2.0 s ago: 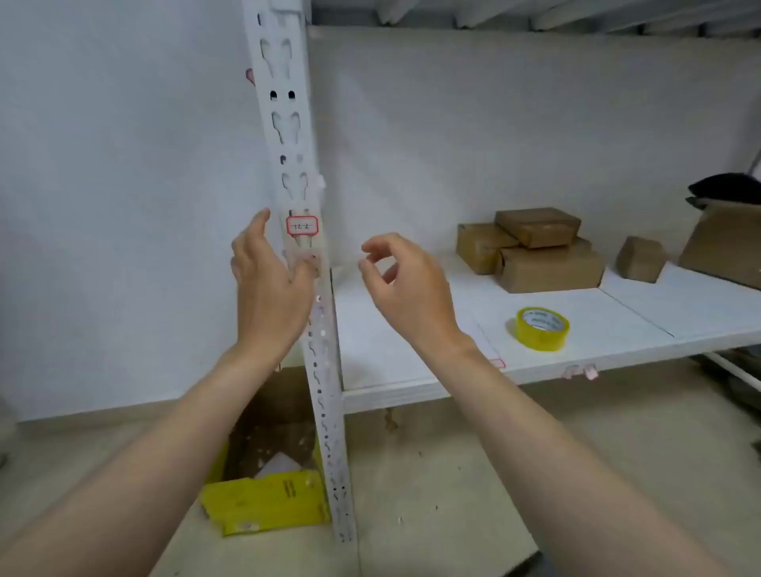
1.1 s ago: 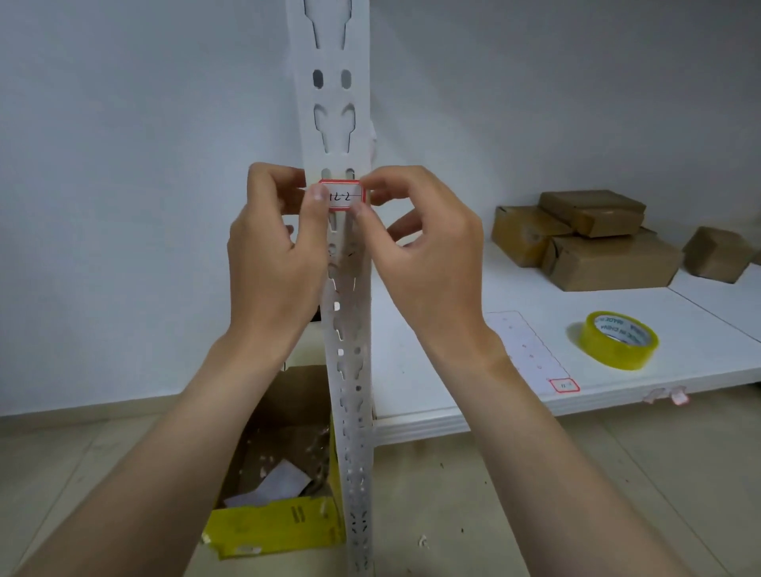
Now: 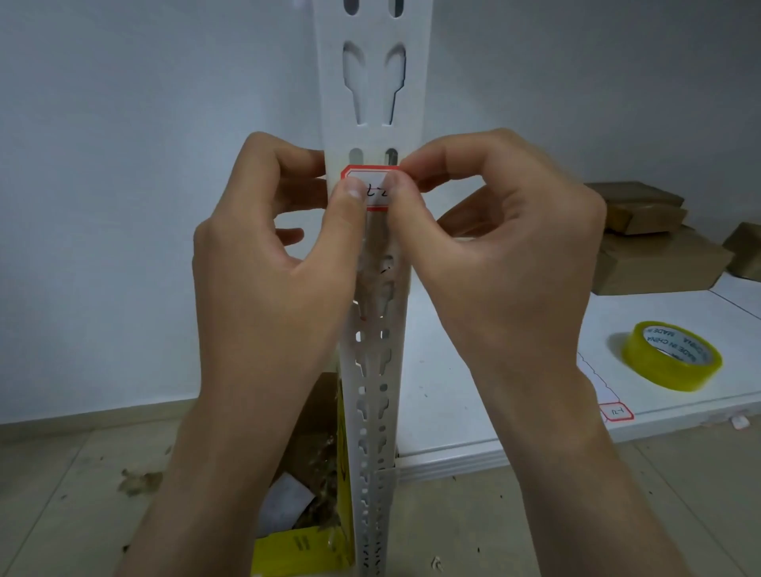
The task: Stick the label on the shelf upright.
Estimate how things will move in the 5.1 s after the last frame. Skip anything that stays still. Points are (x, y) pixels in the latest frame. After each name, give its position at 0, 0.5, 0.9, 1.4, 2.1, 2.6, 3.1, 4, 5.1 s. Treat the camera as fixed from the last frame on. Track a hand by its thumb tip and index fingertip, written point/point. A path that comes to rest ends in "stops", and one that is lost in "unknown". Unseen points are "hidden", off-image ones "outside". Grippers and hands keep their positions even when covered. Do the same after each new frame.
right hand: (400, 166)/(412, 162) (408, 166)/(412, 160) (404, 168)/(412, 164) (408, 162)/(412, 157) (408, 155)/(413, 150) (402, 156)/(410, 157) (402, 166)/(402, 171) (414, 156)/(414, 154) (396, 159)/(396, 161)

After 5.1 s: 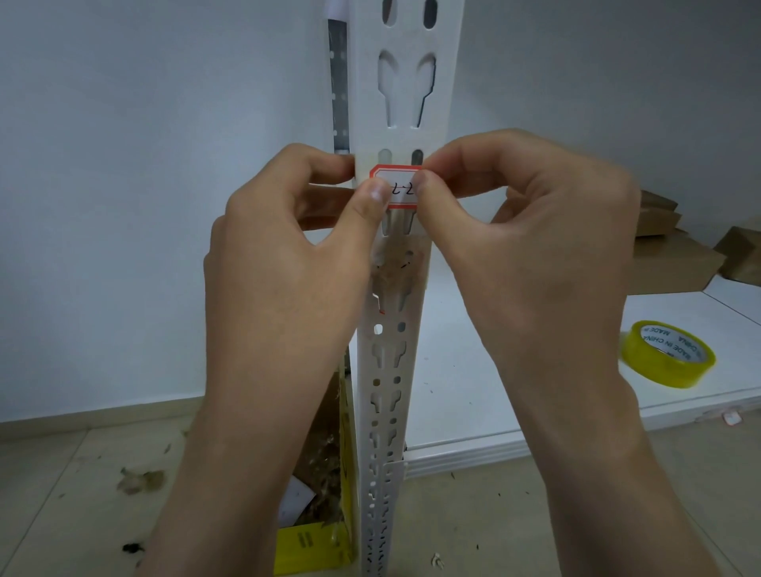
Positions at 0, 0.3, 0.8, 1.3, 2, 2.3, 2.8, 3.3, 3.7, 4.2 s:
right hand: (422, 159)/(422, 161) (429, 162)/(432, 164) (427, 166)/(429, 172) (426, 160)/(428, 159) (427, 166)/(429, 170) (437, 165)/(446, 174) (437, 167)/(444, 171) (426, 159)/(428, 165) (435, 161)/(434, 162) (434, 166)/(434, 166)

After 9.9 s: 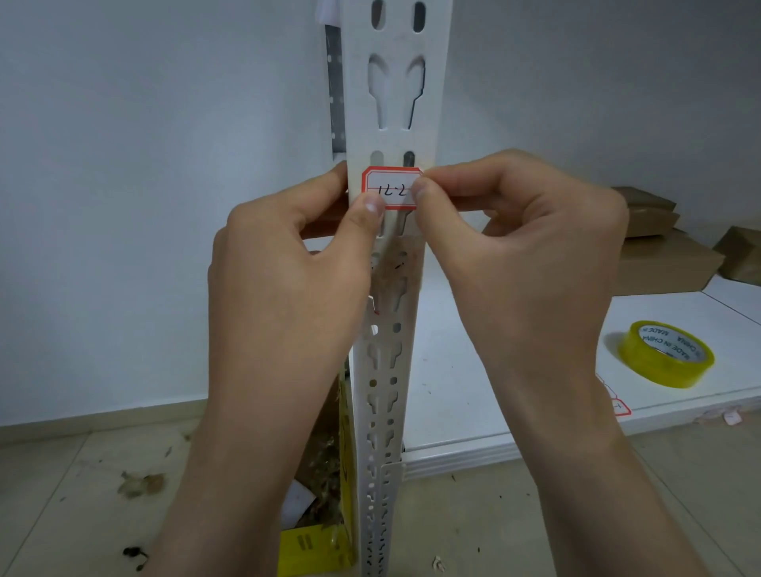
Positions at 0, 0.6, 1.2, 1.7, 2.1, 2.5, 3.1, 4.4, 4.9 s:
right hand: (429, 172)/(428, 175) (422, 167)/(421, 175) (433, 181)/(430, 181) (421, 190)/(418, 192) (425, 173)/(425, 173) (424, 168)/(425, 158) (423, 164)/(419, 158) (418, 174)/(422, 162) (416, 172)/(421, 157)

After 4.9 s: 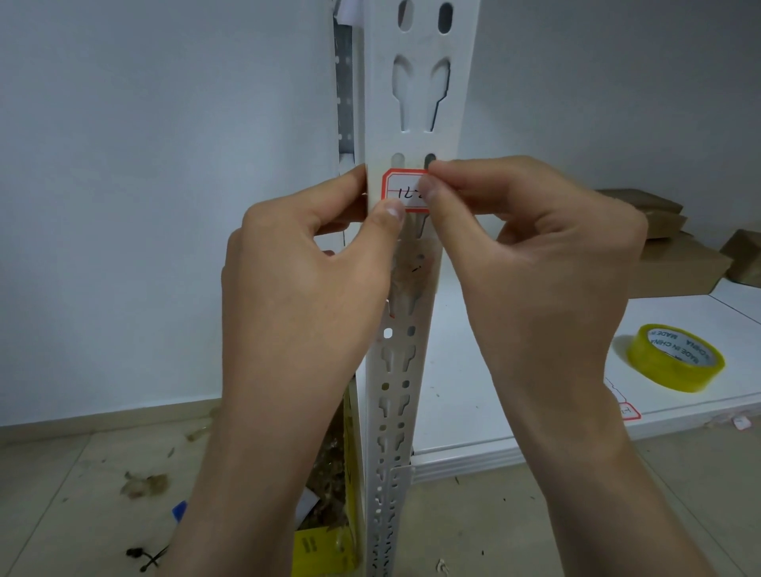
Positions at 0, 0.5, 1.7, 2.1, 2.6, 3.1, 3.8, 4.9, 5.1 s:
right hand: (438, 174)/(442, 159) (441, 171)/(441, 165) (442, 177)/(445, 178) (444, 178)/(445, 177) (441, 186)/(443, 191) (435, 192)/(440, 202) (442, 172)/(445, 165) (446, 174)/(439, 169) (439, 176)/(435, 174)

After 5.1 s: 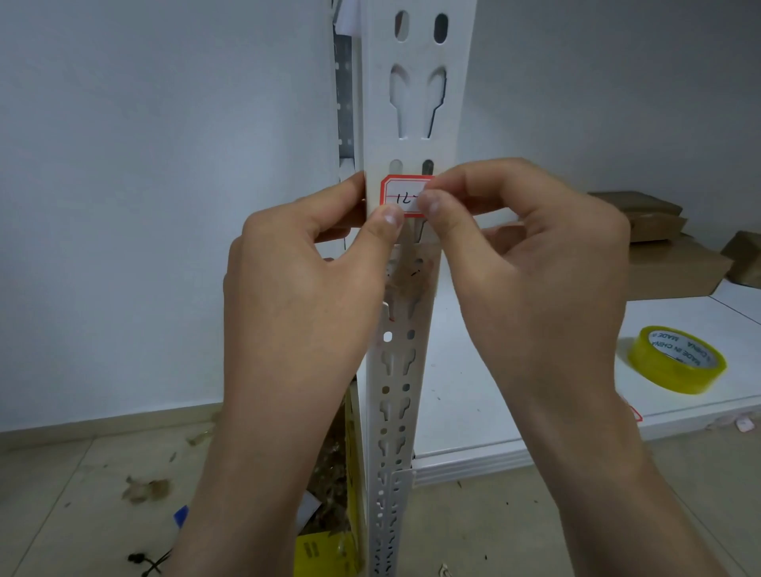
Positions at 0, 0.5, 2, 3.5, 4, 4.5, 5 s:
left hand: (391, 193)/(378, 157) (388, 194)/(375, 158) (390, 196)/(377, 159) (391, 196)/(379, 160) (392, 196)/(376, 157) (396, 208)/(384, 163) (389, 203)/(378, 160)
right hand: (437, 182)/(433, 180) (449, 175)/(448, 172) (457, 175)/(457, 173) (451, 160)/(447, 175) (445, 171)/(455, 189) (451, 175)/(451, 167) (447, 172)/(448, 178)

